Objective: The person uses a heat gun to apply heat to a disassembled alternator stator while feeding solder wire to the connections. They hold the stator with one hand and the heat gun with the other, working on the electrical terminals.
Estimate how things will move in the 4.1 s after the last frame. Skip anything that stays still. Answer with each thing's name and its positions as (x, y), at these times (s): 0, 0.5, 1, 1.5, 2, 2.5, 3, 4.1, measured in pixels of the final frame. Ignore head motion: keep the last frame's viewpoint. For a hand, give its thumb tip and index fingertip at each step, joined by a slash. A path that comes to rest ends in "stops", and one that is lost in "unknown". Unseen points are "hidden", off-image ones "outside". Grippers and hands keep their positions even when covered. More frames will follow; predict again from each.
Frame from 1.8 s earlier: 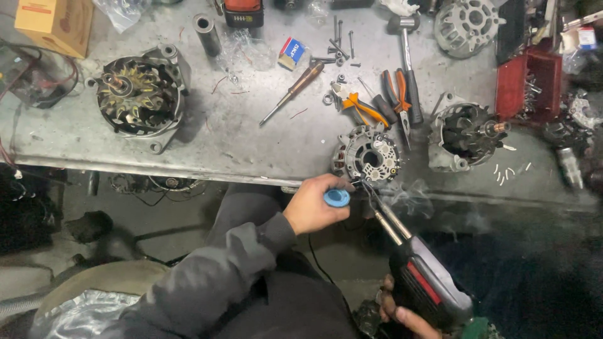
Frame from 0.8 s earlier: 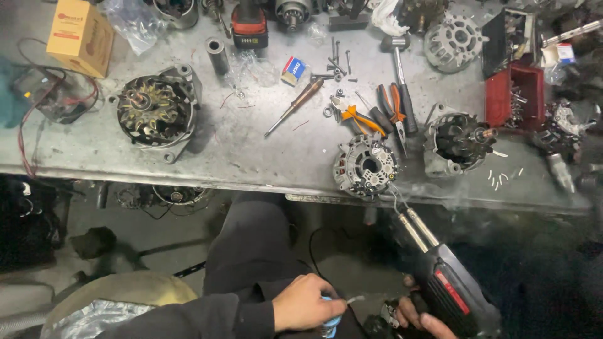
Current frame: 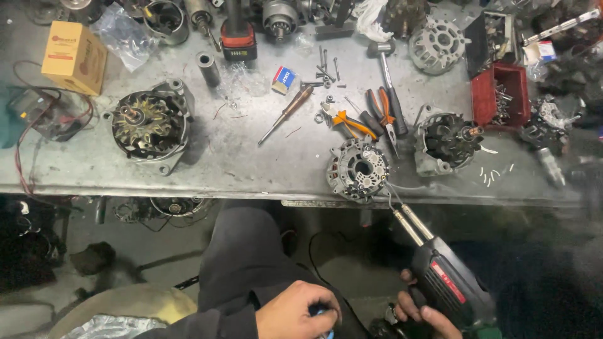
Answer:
black soldering gun: (446, 278) (442, 272) (445, 275) (435, 279) (420, 278) (411, 276) stops
blue solder wire spool: (323, 318) (318, 318) (327, 308) (310, 224) (319, 214) (320, 212) (321, 211) (322, 203)
left hand: (330, 317)/(334, 315) (322, 321)/(328, 320) (334, 309)/(331, 301) (316, 202)/(319, 196) (327, 196)/(329, 188) stops
right hand: (425, 310)/(416, 273) (424, 305)/(413, 267) (423, 309)/(419, 265) (408, 313)/(412, 267) (396, 312)/(403, 266) (390, 307)/(396, 265) (388, 305)/(388, 274) (389, 307)/(395, 269)

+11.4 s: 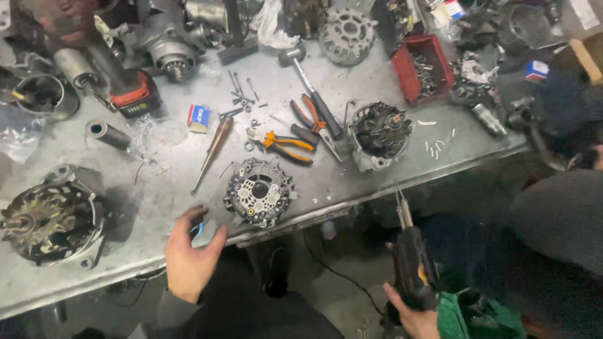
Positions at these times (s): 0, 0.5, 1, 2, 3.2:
black soldering gun: (413, 264) (409, 262) (394, 264) (361, 247) (317, 197)
yellow-orange handled cutters: (283, 147) (283, 147) (318, 134) hidden (250, 135)
orange needle-nose pliers: (318, 124) (318, 124) (338, 113) (284, 62) (259, 90)
metal hammer with black grip: (312, 92) (312, 92) (312, 92) (297, 58) (271, 96)
black-handled screwdriver: (301, 132) (301, 132) (281, 107) (259, 77) (237, 98)
left hand: (222, 228)/(202, 208) (230, 224)/(217, 211) (317, 145)/(336, 119) (296, 98)/(295, 101) outside
right hand: (392, 294)/(407, 270) (546, 251)/(562, 239) (594, 156)/outside (372, 284)/(381, 256) (324, 229)/(330, 189)

